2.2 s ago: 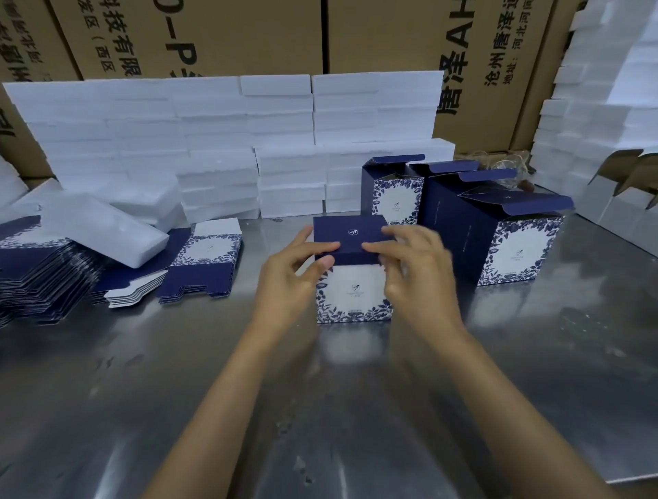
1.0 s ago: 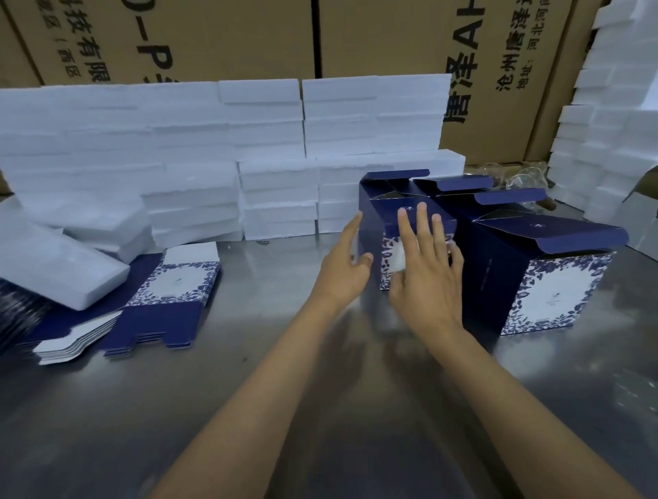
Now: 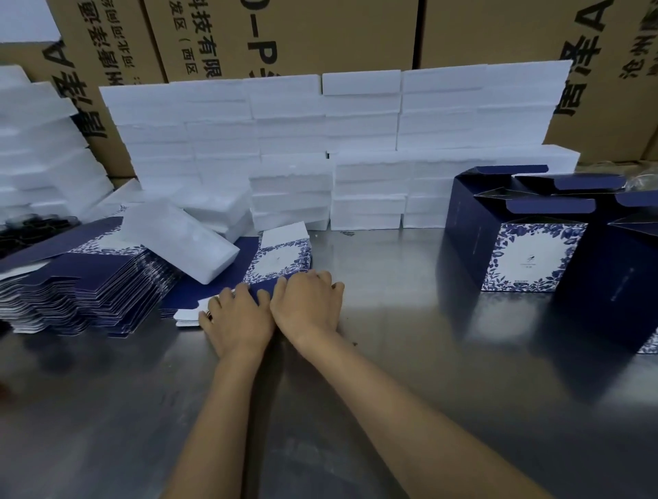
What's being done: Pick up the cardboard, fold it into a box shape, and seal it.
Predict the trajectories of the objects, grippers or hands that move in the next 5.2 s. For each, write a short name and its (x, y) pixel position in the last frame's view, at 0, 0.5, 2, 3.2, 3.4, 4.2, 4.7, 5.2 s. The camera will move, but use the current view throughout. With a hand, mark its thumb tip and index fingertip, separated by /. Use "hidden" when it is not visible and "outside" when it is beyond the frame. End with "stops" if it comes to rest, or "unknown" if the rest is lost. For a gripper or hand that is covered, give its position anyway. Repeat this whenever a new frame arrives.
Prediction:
navy floral cardboard box: (259, 268) (261, 261) (391, 303) (453, 281) (446, 276) (438, 314) (471, 290) (466, 299)
left hand: (255, 290)/(244, 288) (240, 262)/(240, 260) (339, 281)/(332, 276) (391, 263)/(383, 266) (378, 256)/(385, 260) (355, 246)/(356, 283) (450, 364)/(438, 264) (478, 337)/(456, 258)
right hand: (282, 277)/(291, 289) (300, 265)/(307, 269) (467, 300)/(461, 312) (520, 296)/(502, 290) (528, 282)/(502, 277) (519, 292)/(488, 294) (559, 268)/(525, 273) (478, 370)/(458, 404)

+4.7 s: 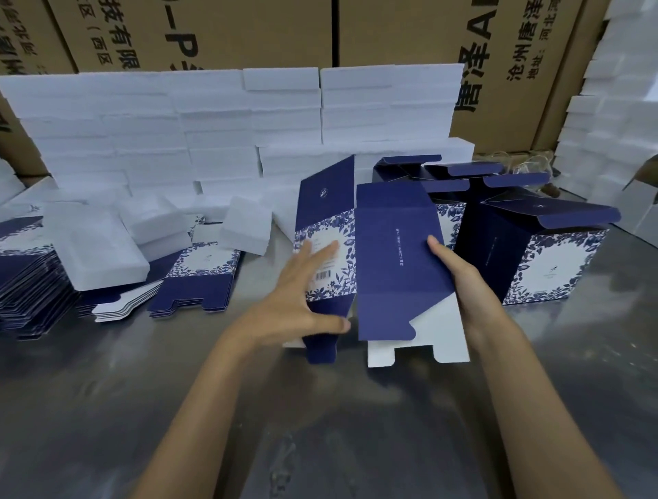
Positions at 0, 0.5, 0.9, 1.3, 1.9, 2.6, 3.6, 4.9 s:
navy floral cardboard box: (365, 262) (352, 269) (332, 285) (337, 287) (333, 288) (336, 304) (349, 325) (347, 307)
left hand: (347, 326)/(337, 242) (355, 298)/(341, 234) (328, 283)/(310, 248) (319, 288)/(326, 254) (316, 292)/(321, 257) (320, 303)/(328, 271) (341, 325)/(336, 306) (338, 369)/(342, 394)
right hand: (425, 238)/(404, 244) (352, 323)/(352, 358) (343, 311)/(347, 267) (347, 322)/(362, 299) (359, 329)/(384, 337) (392, 319)/(399, 317) (354, 324)/(350, 308) (354, 308)/(356, 263)

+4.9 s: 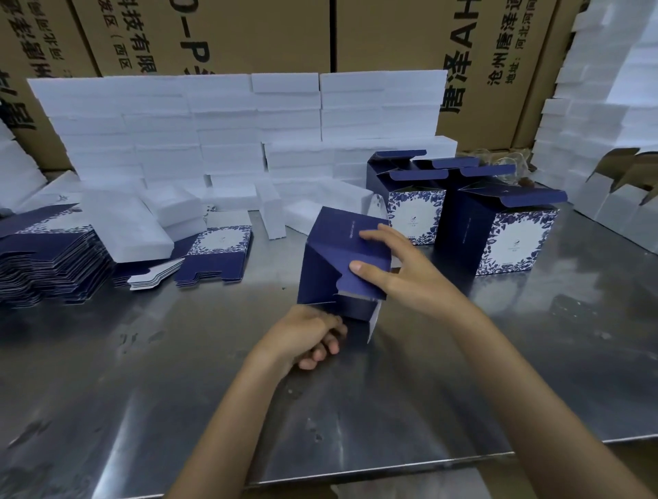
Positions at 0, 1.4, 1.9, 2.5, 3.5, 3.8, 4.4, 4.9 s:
navy floral cardboard box: (345, 268) (343, 268) (345, 269) (343, 267) (346, 260) (348, 259) (350, 251) (356, 271)
left hand: (338, 320)/(341, 338) (341, 262)/(343, 249) (323, 262)/(340, 248) (356, 306)/(343, 280) (336, 299)/(310, 242) (340, 299)/(313, 242) (327, 281)/(279, 231) (330, 283)/(312, 232)
right hand: (351, 265)/(352, 233) (347, 263)/(346, 249) (362, 267)/(356, 247) (380, 252)/(370, 233) (349, 269)/(369, 253) (349, 268)/(370, 252) (405, 246)/(375, 247) (405, 243)/(393, 243)

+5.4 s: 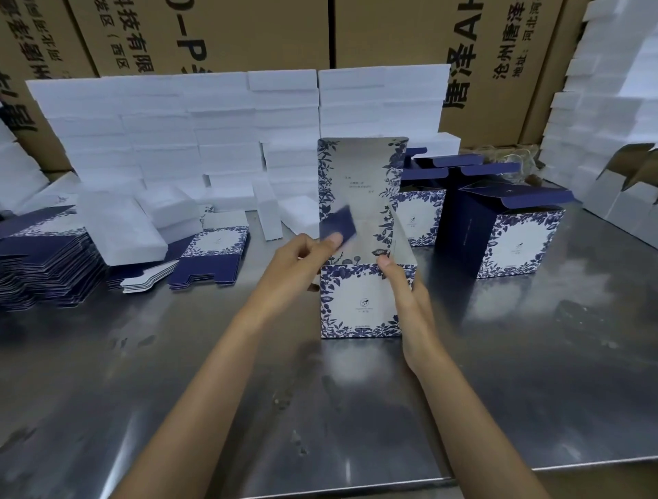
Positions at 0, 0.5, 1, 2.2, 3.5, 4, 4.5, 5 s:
navy floral cardboard box: (364, 278) (363, 278) (362, 277) (356, 280) (354, 289) (355, 289) (353, 290) (349, 290)
left hand: (339, 238)/(320, 265) (323, 239)/(313, 262) (323, 231)/(315, 246) (316, 239)/(313, 225) (336, 218)/(339, 230) (320, 220)/(326, 234) (321, 214)/(323, 208) (337, 283)/(341, 258)
right hand: (375, 260)/(382, 247) (386, 259)/(386, 244) (389, 248)/(384, 246) (374, 226)/(404, 247) (338, 220)/(345, 232) (358, 220)/(363, 232) (353, 213)/(358, 211) (351, 271)/(353, 262)

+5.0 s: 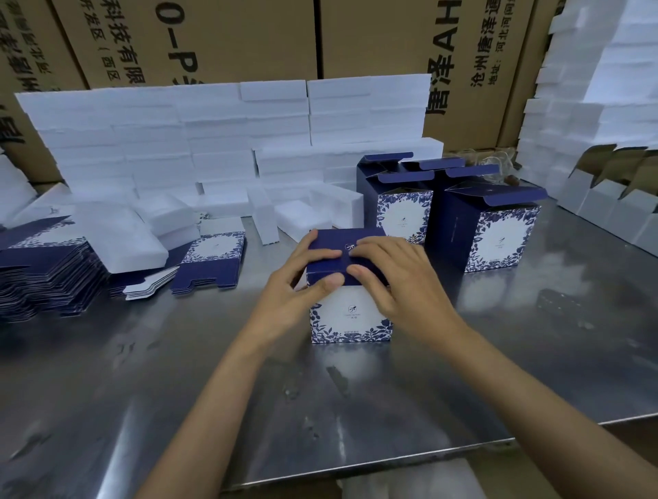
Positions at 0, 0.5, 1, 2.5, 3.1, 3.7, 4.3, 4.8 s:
navy floral cardboard box: (350, 286) (359, 283) (415, 250) (428, 232) stops
navy floral cardboard box: (198, 254) (198, 254) (198, 254) (198, 254) (200, 228) (284, 211) (318, 211) (309, 230)
left hand: (341, 278)/(342, 256) (345, 279)/(350, 258) (405, 246)/(411, 224) (200, 278)/(183, 265) (188, 252)/(188, 251) (232, 236)/(226, 227) (307, 249)/(283, 206) (312, 252)/(282, 218)
right hand: (352, 267)/(353, 259) (376, 271)/(364, 258) (416, 273)/(424, 235) (229, 277)/(241, 274) (221, 228)/(218, 220) (334, 220)/(334, 199) (342, 219)/(316, 228) (333, 242)/(324, 239)

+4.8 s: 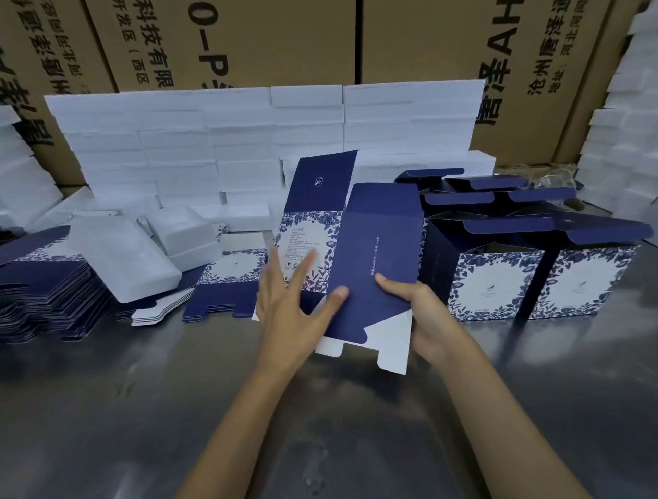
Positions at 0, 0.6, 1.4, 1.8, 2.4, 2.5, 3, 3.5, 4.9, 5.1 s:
navy floral cardboard box: (341, 259) (350, 276) (336, 292) (348, 291) (336, 293) (337, 292) (329, 291) (329, 291) (338, 295) (340, 296)
left hand: (346, 290)/(311, 245) (303, 285)/(297, 270) (285, 274)/(250, 259) (362, 331)/(335, 246) (338, 289)/(329, 266) (334, 298)/(327, 268) (311, 296)/(320, 264) (313, 297)/(319, 262) (334, 288)/(335, 269) (340, 287)/(339, 275)
right hand: (371, 278)/(359, 272) (398, 284)/(390, 271) (398, 295)/(384, 287) (405, 281)/(372, 260) (348, 298)/(359, 279) (349, 295)/(361, 282) (355, 329)/(383, 340) (354, 315)/(381, 328) (352, 292)/(352, 270) (343, 290)/(345, 273)

